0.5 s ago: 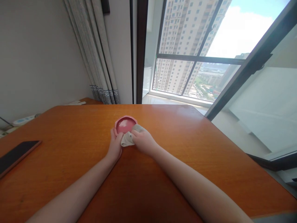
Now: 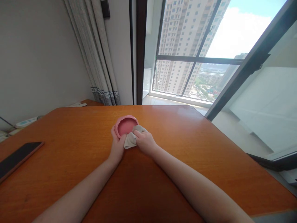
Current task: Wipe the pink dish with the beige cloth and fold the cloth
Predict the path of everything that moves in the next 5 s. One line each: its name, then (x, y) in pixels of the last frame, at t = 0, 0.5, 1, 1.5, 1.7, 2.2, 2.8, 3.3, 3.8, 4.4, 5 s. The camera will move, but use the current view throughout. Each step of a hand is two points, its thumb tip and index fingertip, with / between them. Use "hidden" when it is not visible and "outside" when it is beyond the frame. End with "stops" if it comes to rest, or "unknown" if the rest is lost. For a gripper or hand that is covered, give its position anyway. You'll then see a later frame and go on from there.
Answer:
beige cloth: (132, 139) (134, 139) (133, 138) (133, 136) (133, 137) (139, 135) (135, 138) stops
right hand: (134, 138)/(134, 140) (136, 139)/(136, 140) (137, 137)/(133, 136) (136, 136)/(132, 131) (136, 138)/(135, 138) (140, 134)/(137, 134) (137, 136)/(135, 137) (139, 135)/(137, 135) (137, 135)/(134, 134) (138, 134)/(136, 134) (137, 135)/(136, 136)

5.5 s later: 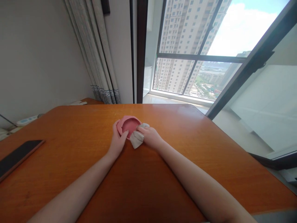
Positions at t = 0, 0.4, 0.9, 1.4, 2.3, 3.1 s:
beige cloth: (137, 138) (138, 138) (137, 138) (136, 140) (132, 142) (136, 140)

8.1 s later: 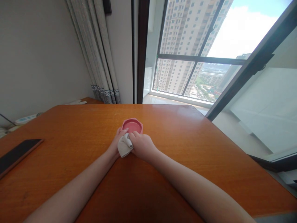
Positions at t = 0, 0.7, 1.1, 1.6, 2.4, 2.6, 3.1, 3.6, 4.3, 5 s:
beige cloth: (126, 145) (127, 146) (129, 146) (153, 121) (149, 123) (144, 123) (148, 125) (143, 128) (147, 122) (147, 125)
left hand: (129, 128)/(126, 128) (130, 129)/(127, 126) (129, 129)/(129, 127) (123, 128)/(125, 123) (125, 127)/(127, 122) (125, 128)/(127, 122) (129, 128)/(129, 122) (125, 126)/(125, 121) (130, 129)/(130, 123) (128, 127)/(130, 123)
right hand: (130, 144)/(130, 138) (132, 143)/(132, 138) (132, 143)/(133, 140) (145, 121)/(148, 111) (142, 123)/(142, 116) (138, 125)/(135, 117) (142, 128)/(140, 118) (136, 130)/(138, 118) (142, 125)/(138, 118) (141, 125)/(140, 117)

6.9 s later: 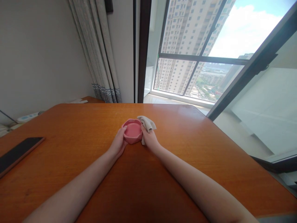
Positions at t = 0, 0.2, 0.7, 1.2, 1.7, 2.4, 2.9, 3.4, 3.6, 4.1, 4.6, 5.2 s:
pink dish: (133, 131) (132, 131) (133, 132) (134, 129) (131, 128) (131, 128) (134, 134) (128, 129) (127, 128) (126, 129) (128, 131) (129, 131)
beige cloth: (147, 125) (147, 125) (147, 123) (148, 122) (146, 125) (147, 125) (145, 123) (143, 131) (140, 137) (140, 135) (142, 135) (143, 134)
left hand: (128, 126)/(131, 123) (127, 126)/(131, 123) (128, 126)/(130, 124) (128, 125)/(130, 123) (128, 126)/(127, 122) (128, 126)/(128, 122) (129, 128)/(131, 123) (120, 126)/(122, 123) (123, 127)/(123, 122) (120, 125)/(122, 123) (121, 127)/(120, 123) (122, 126)/(123, 123)
right hand: (141, 125)/(141, 119) (140, 125)/(139, 119) (142, 125)/(138, 118) (143, 124)/(139, 117) (140, 127)/(140, 117) (140, 126)/(139, 116) (142, 125)/(136, 120) (139, 126)/(137, 124) stops

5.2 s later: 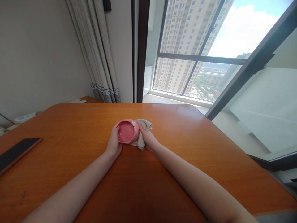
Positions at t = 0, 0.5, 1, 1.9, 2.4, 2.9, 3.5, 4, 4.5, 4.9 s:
pink dish: (128, 131) (127, 132) (124, 129) (171, 120) (172, 121) stops
beige cloth: (142, 134) (139, 138) (134, 143) (134, 143) (134, 143) (135, 140) (131, 139) (125, 132) (134, 130) (135, 129)
left hand: (121, 126)/(121, 123) (118, 126)/(119, 125) (116, 126)/(118, 123) (144, 155)/(147, 148) (144, 155)/(146, 148) (141, 152)/(145, 152) (134, 148)/(140, 145) (120, 129)/(120, 125) (112, 129)/(109, 128) (133, 140)/(137, 133)

